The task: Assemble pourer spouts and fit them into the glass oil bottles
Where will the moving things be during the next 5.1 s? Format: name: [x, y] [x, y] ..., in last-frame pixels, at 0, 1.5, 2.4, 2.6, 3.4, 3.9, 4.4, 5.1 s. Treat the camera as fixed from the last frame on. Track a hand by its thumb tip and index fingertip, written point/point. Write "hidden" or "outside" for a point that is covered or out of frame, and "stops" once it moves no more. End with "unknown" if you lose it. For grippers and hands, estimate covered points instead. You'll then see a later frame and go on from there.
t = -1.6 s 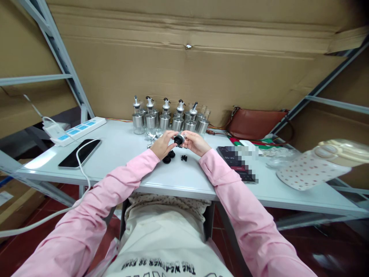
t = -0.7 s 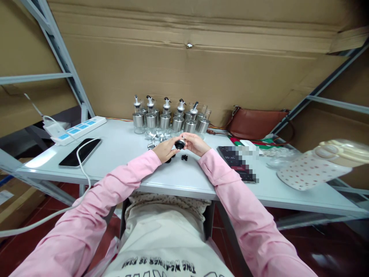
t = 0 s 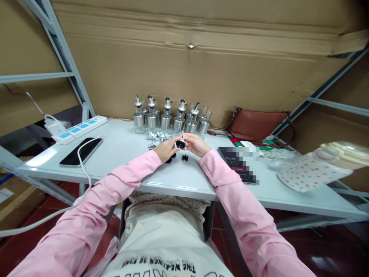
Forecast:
silver and black pourer spout: [180, 144] [175, 138] [174, 142] [173, 142] [174, 144] [174, 142] [174, 139] [170, 140]
left hand: [179, 148]/[181, 140] [174, 141]/[175, 134] [172, 145]/[169, 146] [172, 146]/[169, 147] [171, 147]/[167, 149] [171, 145]/[169, 146] [176, 143]/[177, 136] [173, 141]/[173, 137]
right hand: [182, 135]/[180, 138] [177, 142]/[178, 136] [176, 145]/[176, 139] [176, 146]/[174, 139] [175, 148]/[177, 143] [175, 146]/[177, 141] [179, 140]/[178, 139] [191, 144]/[192, 144]

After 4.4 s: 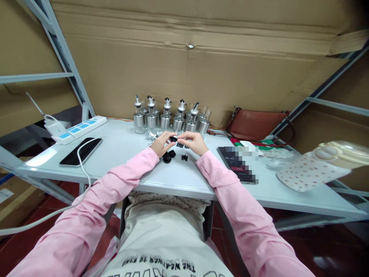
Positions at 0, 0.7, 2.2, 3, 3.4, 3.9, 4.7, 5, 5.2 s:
black spout lever: hidden [192, 143] [178, 139] [178, 139] [177, 138] [177, 140] [175, 138] stops
left hand: [175, 143]/[177, 136] [172, 141]/[172, 137] [171, 150]/[179, 135] [171, 149]/[179, 135] stops
right hand: [178, 140]/[178, 139] [191, 144]/[191, 144] [179, 138]/[180, 138] [179, 142]/[180, 138] [179, 143]/[179, 137] [180, 142]/[179, 137] [177, 141]/[173, 136] stops

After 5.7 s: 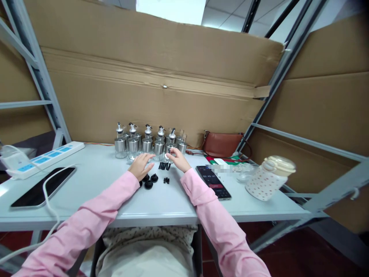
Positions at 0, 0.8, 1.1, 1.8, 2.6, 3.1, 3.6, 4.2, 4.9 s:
silver and black pourer spout: [168, 155] [185, 139] [187, 143] [195, 163] [185, 165] [184, 168] [184, 170] [186, 171] [190, 171]
steel-sleeved glass oil bottle: [181, 147] [181, 149] [184, 159] [179, 187] [180, 188] [181, 188] [182, 189] stops
left hand: [153, 163]/[156, 156] [166, 170]/[166, 162] [180, 204]/[182, 180] [187, 201]/[178, 181] [188, 203]/[179, 184] [189, 204]/[180, 185] [190, 205]/[180, 186] [190, 207]/[181, 184] [192, 209]/[183, 185]
right hand: [165, 155]/[168, 155] [182, 139]/[182, 137] [185, 143]/[186, 145] [194, 157]/[187, 158] [187, 147]/[186, 159] [185, 151]/[186, 163] [187, 155]/[185, 166] [188, 155]/[188, 165] [190, 156]/[184, 165]

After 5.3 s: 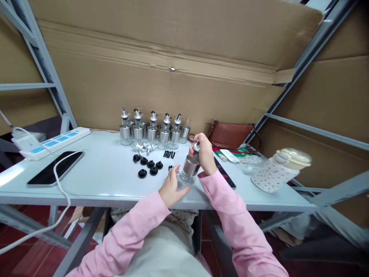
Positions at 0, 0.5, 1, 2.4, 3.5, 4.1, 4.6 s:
silver and black pourer spout: [197, 147] [193, 126] [193, 125] [189, 123] stops
steel-sleeved glass oil bottle: [190, 167] [187, 144] [188, 141] [184, 138] stops
silver spout nozzle: hidden hidden hidden hidden [154, 147] [165, 143] [170, 143]
left hand: [188, 187]/[180, 167] [189, 193]/[190, 175] [200, 195]/[216, 185] [146, 147]/[148, 144] [157, 148]/[155, 148] [162, 147]/[162, 147] [165, 151]/[168, 143]
right hand: [202, 135]/[196, 142] [187, 133]/[192, 125] [188, 130]/[194, 123] [184, 140]/[191, 124] [178, 138]/[177, 133] [166, 144]/[168, 143] [171, 144]/[173, 142]

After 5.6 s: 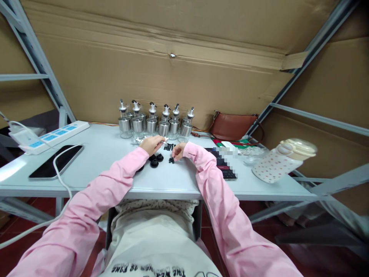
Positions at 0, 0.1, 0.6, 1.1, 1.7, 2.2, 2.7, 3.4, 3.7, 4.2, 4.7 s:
small black spout plug: [172, 158] [172, 159] [173, 150] [171, 139] [170, 140] [168, 138] [169, 139] [170, 138] [170, 138] [173, 134] hidden
left hand: [161, 143]/[165, 142] [161, 143]/[164, 142] [161, 143]/[163, 142] [161, 143]/[163, 143] [161, 143]/[163, 143] [162, 142]/[164, 141] [160, 142]/[163, 140] [160, 143]/[163, 141] [160, 143]/[163, 141] [159, 141]/[161, 139] [154, 146]/[154, 146]
right hand: [175, 163]/[174, 158] [175, 163]/[174, 158] [172, 152]/[174, 148] [171, 142]/[172, 138] [169, 140]/[171, 139] [169, 140]/[166, 137] [170, 139]/[166, 137] [170, 139]/[167, 133] [170, 138]/[170, 132] [171, 135]/[173, 131] [174, 134]/[174, 131]

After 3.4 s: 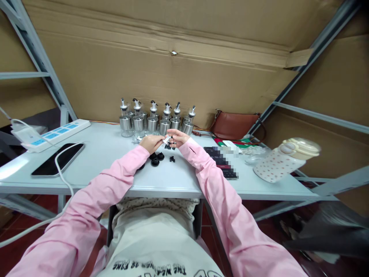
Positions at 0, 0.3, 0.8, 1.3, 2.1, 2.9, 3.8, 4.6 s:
silver spout nozzle: [167, 140] [167, 140] [170, 135] [173, 134] [179, 136] [172, 143] [169, 141] [168, 141]
round black spout base: hidden hidden hidden hidden [155, 143] [164, 136] [165, 138] [165, 140]
left hand: [161, 141]/[164, 140] [161, 142]/[164, 140] [160, 140]/[162, 138] [155, 145]/[155, 144] [156, 145]/[157, 139] [162, 141]/[164, 138] [160, 140]/[160, 141] [162, 143]/[166, 140]
right hand: [171, 137]/[168, 131] [171, 137]/[171, 131] [172, 134]/[174, 129] [175, 133]/[175, 129] [176, 129]/[176, 129] [164, 139]/[165, 136] [165, 135]/[168, 138] [165, 136]/[168, 139]

